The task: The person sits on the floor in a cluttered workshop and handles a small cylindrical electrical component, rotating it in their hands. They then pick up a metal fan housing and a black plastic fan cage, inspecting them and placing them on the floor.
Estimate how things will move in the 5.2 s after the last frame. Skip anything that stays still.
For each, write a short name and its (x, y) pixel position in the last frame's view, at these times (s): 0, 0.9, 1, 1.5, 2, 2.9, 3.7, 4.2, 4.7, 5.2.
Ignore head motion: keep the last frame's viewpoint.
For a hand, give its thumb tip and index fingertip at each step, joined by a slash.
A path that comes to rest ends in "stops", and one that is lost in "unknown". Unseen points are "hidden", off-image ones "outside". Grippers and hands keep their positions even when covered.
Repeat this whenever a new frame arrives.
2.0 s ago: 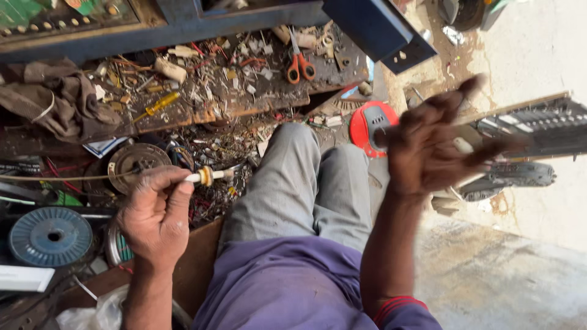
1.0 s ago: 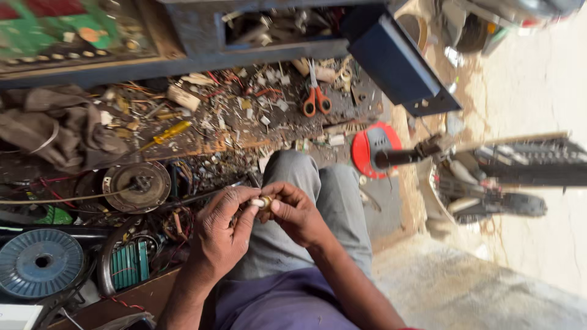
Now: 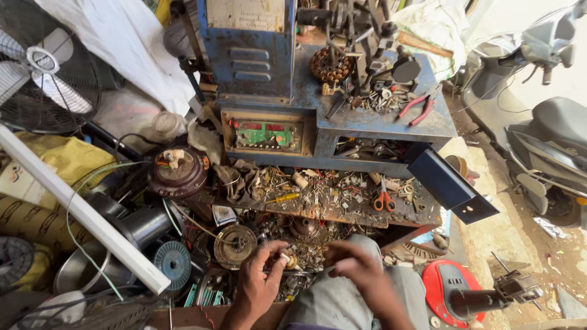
white plastic shaft with yellowish gear: (291, 261) (303, 283) (305, 281) (305, 283) (308, 286) (309, 292) (315, 294) (318, 295) (320, 294) (317, 290)
left hand: (283, 260)/(284, 246) (304, 293)/(295, 251) (304, 291)/(294, 249) (301, 293)/(293, 250) (302, 294)/(293, 250) (302, 300)/(295, 253) (309, 306)/(304, 257) (311, 303)/(307, 258) (312, 302)/(306, 257) (314, 306)/(309, 258)
right hand: (344, 269)/(332, 246) (321, 296)/(317, 301) (318, 297)/(315, 301) (316, 302)/(308, 301) (316, 303)/(319, 296) (321, 302)/(319, 295) (323, 307)/(327, 293) (326, 307)/(328, 294) (329, 304)/(330, 293) (330, 299)/(330, 294)

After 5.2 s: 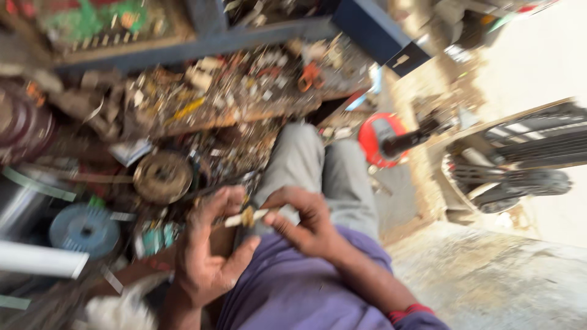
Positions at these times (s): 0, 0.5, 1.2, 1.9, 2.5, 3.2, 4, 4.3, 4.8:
white plastic shaft with yellowish gear: (248, 217) (243, 215) (248, 213) (246, 212) (249, 207) (246, 209) (255, 205) (251, 199) (260, 200)
left hand: (250, 234)/(222, 190) (244, 223)/(223, 182) (253, 220)/(230, 177) (249, 219)/(225, 175) (255, 230)/(223, 179) (251, 217)/(232, 176) (259, 216)/(240, 172) (256, 206)/(237, 168) (266, 214)/(243, 168)
right hand: (266, 217)/(266, 211) (262, 217)/(262, 211) (266, 210)/(271, 210) (264, 213)/(267, 211) (269, 200)/(269, 217) (264, 209)/(267, 209) (277, 194)/(274, 215) (270, 200)/(272, 203) (282, 191)/(276, 203)

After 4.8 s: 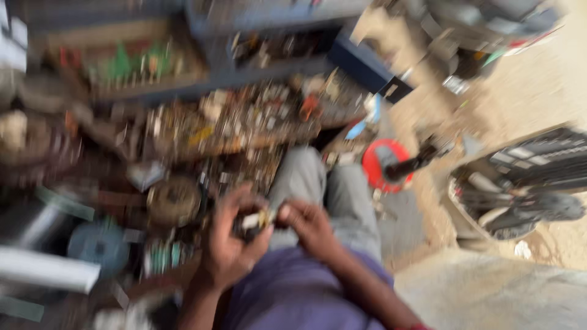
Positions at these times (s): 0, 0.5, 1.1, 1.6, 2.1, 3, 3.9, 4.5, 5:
white plastic shaft with yellowish gear: (262, 218) (268, 224) stops
left hand: (267, 230)/(246, 187) (273, 233)/(243, 196) (271, 232)/(241, 199) (271, 232)/(246, 199) (271, 232)/(249, 201) (272, 233)/(251, 202) (269, 229)/(246, 199) (275, 231)/(259, 204) (273, 229)/(255, 203)
right hand: (283, 211)/(278, 223) (279, 216)/(262, 225) (276, 224)/(255, 220) (279, 222)/(265, 228) (279, 220)/(264, 226) (280, 209)/(276, 236) (285, 216)/(263, 218) (274, 202)/(269, 226) (280, 203)/(269, 233)

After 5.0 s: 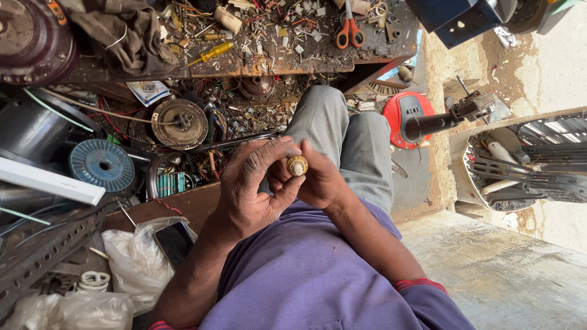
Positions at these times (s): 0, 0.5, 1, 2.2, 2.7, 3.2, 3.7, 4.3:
right hand: (308, 144)/(290, 174) (305, 153)/(287, 160) (308, 153)/(287, 162) (315, 145)/(286, 164) (301, 149)/(284, 161) (308, 137)/(282, 149) (307, 165)/(287, 172) (299, 149)/(288, 167)

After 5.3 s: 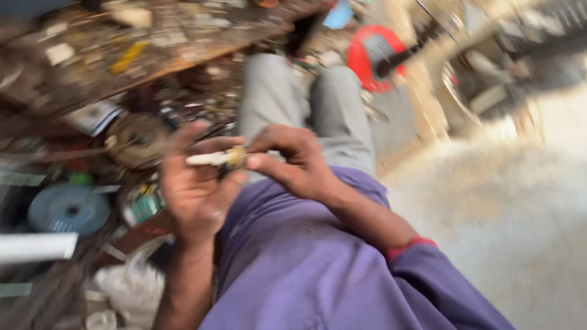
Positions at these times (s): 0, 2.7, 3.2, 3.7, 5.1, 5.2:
white plastic shaft with yellowish gear: (235, 158) hidden hidden hidden (346, 91) (331, 95)
left hand: (243, 176)/(203, 131) (348, 99)/(357, 71) (352, 94)/(359, 70) (354, 88)/(360, 66) (356, 110)/(358, 42) (343, 115)/(344, 46)

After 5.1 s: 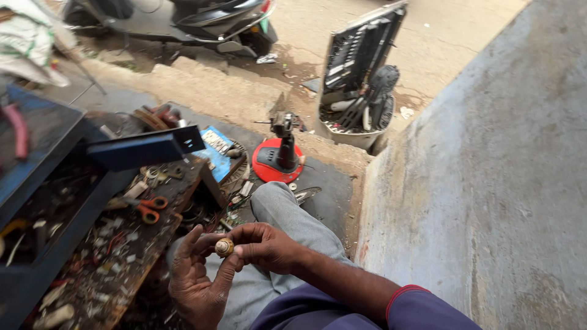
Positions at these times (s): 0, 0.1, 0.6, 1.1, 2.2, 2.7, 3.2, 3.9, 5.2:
white plastic shaft with yellowish gear: (225, 247) (217, 259) (205, 287) (187, 303) (192, 316) outside outside outside (204, 299)
left hand: (236, 255)/(199, 225) (230, 267)/(190, 236) (206, 308)/(159, 291) (188, 329)/(134, 305) outside/(155, 328) outside/(138, 322) outside/(133, 324) outside (206, 316)/(153, 303)
right hand: (239, 251)/(226, 243) (233, 262)/(220, 254) (226, 276)/(222, 278) (211, 274)/(204, 287) (219, 290)/(210, 294) (199, 310)/(201, 329) (205, 314)/(205, 322) (206, 318)/(202, 324) (229, 272)/(217, 285)

